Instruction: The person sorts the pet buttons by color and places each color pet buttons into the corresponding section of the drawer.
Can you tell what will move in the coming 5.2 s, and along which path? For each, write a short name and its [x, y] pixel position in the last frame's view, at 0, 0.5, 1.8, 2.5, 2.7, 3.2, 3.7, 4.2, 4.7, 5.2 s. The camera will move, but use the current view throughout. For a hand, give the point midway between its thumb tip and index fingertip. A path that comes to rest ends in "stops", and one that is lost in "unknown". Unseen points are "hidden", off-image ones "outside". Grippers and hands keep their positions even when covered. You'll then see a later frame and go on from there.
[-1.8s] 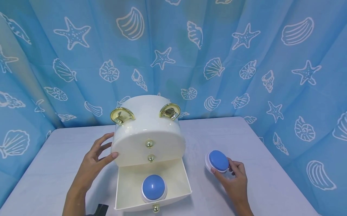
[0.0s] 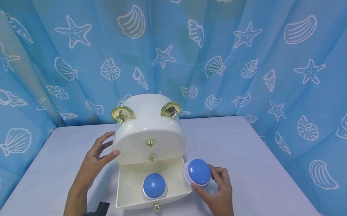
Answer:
blue pet button: [198, 172] [183, 174] [157, 176] stops
white drawer with gold knob: [154, 186] [154, 186] [154, 186] [152, 184] [153, 183] [153, 180] [153, 178] [153, 176] [152, 174] [152, 172]
right hand: [200, 171] [189, 173] [162, 209] [156, 203] [156, 202] [157, 199] [157, 196] [157, 191] [156, 188] [156, 185]

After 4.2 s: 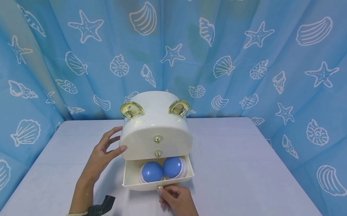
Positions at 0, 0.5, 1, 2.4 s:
white drawer with gold knob: [158, 173] [158, 172] [158, 170] [158, 165]
right hand: [162, 189] [162, 186] [162, 183] [160, 173]

